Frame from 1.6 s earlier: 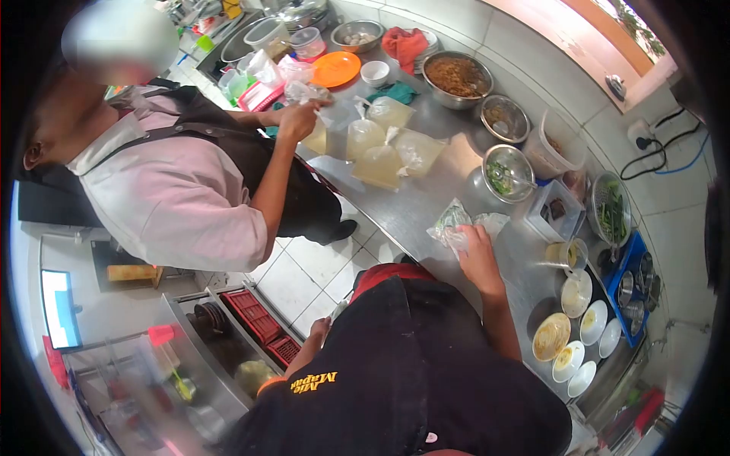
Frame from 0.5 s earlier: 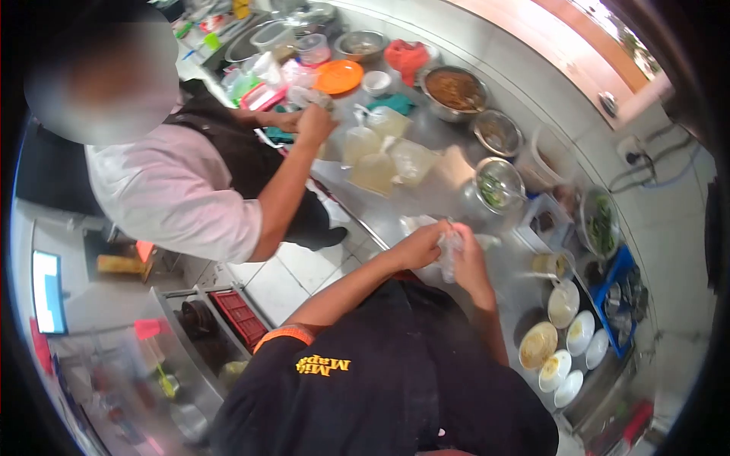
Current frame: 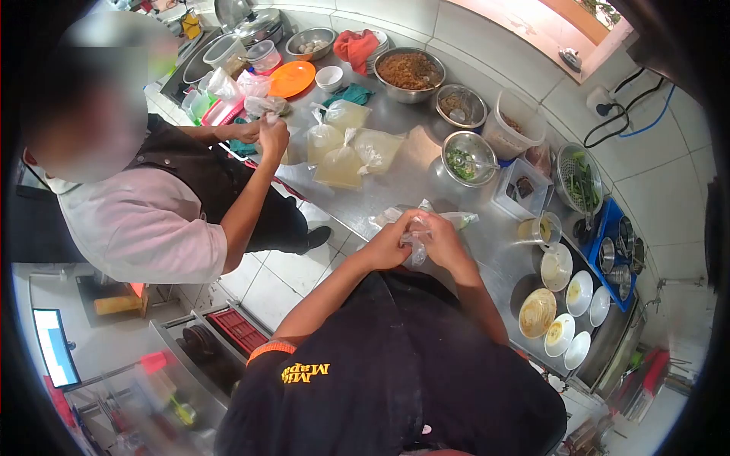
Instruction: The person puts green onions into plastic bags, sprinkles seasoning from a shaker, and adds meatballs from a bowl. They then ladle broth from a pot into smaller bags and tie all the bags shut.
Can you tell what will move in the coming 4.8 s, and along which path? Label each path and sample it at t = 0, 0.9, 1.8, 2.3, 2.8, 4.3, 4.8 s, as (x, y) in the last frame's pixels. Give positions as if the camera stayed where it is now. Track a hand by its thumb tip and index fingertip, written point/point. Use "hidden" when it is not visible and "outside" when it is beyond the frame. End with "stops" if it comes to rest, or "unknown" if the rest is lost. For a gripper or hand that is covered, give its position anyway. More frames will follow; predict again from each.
bunch of clear plastic bags with green onions: (417, 236) (361, 239) (381, 251) (313, 252) hidden hidden hidden
left hand: (408, 247)/(422, 214) (351, 199)/(362, 211) (372, 233)/(370, 221) (305, 255)/(297, 259) (312, 361)/(311, 365) (271, 133)/(271, 132) (284, 148)/(282, 148)
right hand: (422, 234)/(417, 214) (389, 224)/(385, 188) (400, 208)/(375, 225) (430, 221)/(421, 223) (427, 206)/(422, 214) (415, 111)/(415, 119) (410, 113)/(415, 118)

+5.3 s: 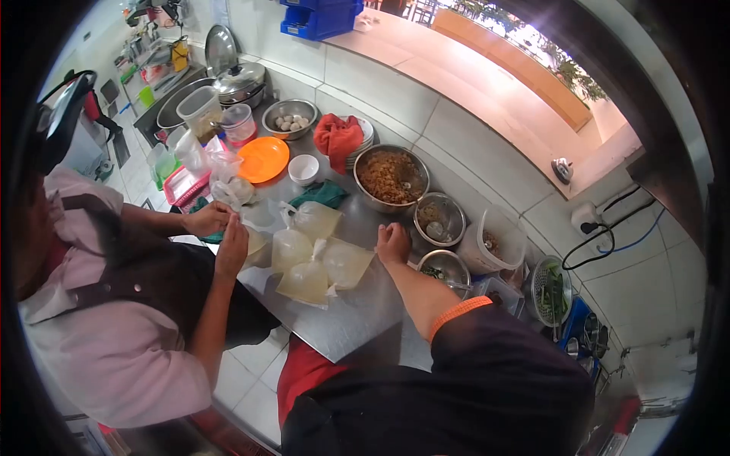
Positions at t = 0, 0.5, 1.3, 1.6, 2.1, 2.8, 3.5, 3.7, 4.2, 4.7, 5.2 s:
bunch of clear plastic bags with green onions: hidden hidden hidden hidden outside (174, 411) (118, 332) (102, 299) (98, 240) (104, 209) (105, 166)
left hand: (244, 235)/(245, 227) (233, 232)/(233, 223) (248, 306)/(246, 303) (261, 414)/(261, 414) outside (172, 415)/(175, 414) (118, 341)/(119, 338) (99, 301)/(102, 299) (95, 237)/(99, 239) (100, 218)/(102, 217) (104, 170)/(104, 169)
right hand: (381, 228)/(390, 230) (380, 227)/(397, 218) (380, 226)/(398, 216) (384, 225)/(398, 217) (391, 290)/(400, 280) unknown

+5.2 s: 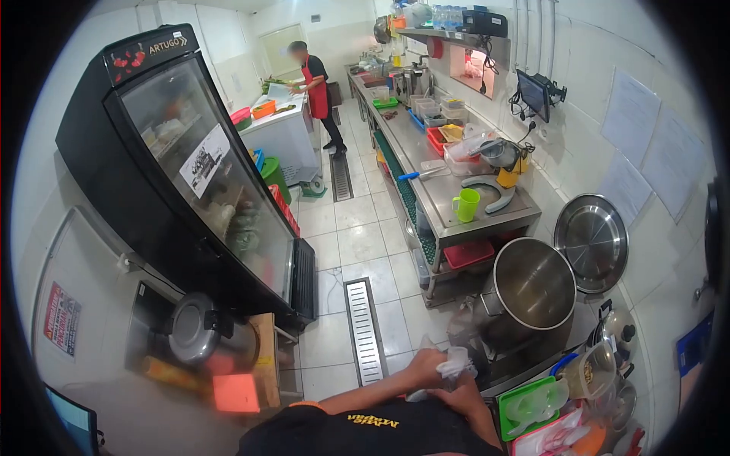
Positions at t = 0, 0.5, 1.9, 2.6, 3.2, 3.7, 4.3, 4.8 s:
bunch of clear plastic bags with green onions: (452, 369) (473, 348) outside (549, 439) stops
small clear plastic bag with green onions: hidden hidden hidden (579, 380) (535, 376) (489, 346) (450, 320) (449, 333)
left hand: (448, 375)/(444, 369) (469, 349)/(470, 342) (567, 449)/(572, 442) (581, 385)/(581, 383) (527, 375)/(537, 367) (472, 339)/(486, 334) (455, 303)/(453, 309) (450, 328)/(444, 336)
right hand: (433, 392)/(446, 366) (461, 360)/(473, 347) outside/(549, 453) outside (538, 385)/(543, 373) (501, 345)/(498, 346) (462, 326)/(463, 320) (464, 329)/(461, 327)

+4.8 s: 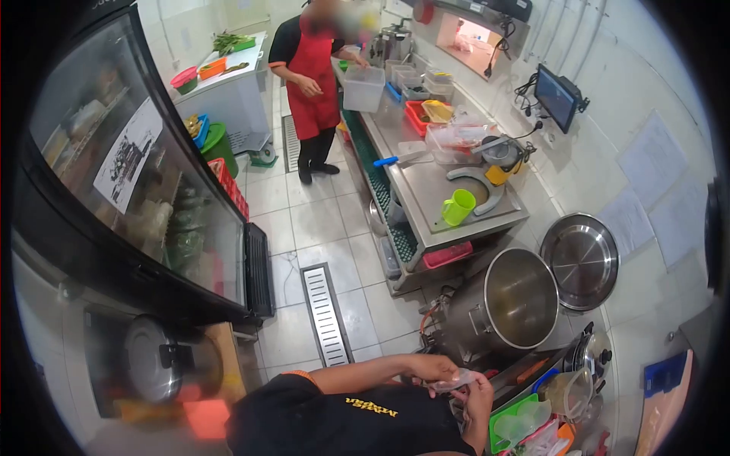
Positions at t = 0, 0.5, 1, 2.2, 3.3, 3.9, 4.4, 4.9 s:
small clear plastic bag with green onions: (454, 382) (459, 375) (446, 378) (440, 371) (450, 360) (399, 383) (333, 436) (323, 434)
clear plastic measuring jug: (513, 429) (513, 429) (513, 429) (513, 429) (514, 426) (540, 312) (512, 305) (484, 299)
left hand: (456, 379)/(449, 385) (456, 356)/(459, 363) (461, 350)/(460, 362) (428, 361)/(429, 362) (446, 354)/(453, 350) (385, 386)/(389, 377) (325, 445)/(324, 438) (310, 441)/(307, 432)
right hand: (469, 377)/(466, 374) (470, 392)/(480, 378) (451, 391)/(454, 377) (448, 379)/(457, 369) (503, 442)/(499, 443) (552, 333)/(546, 332) (500, 304)/(502, 302) (492, 303)/(490, 305)

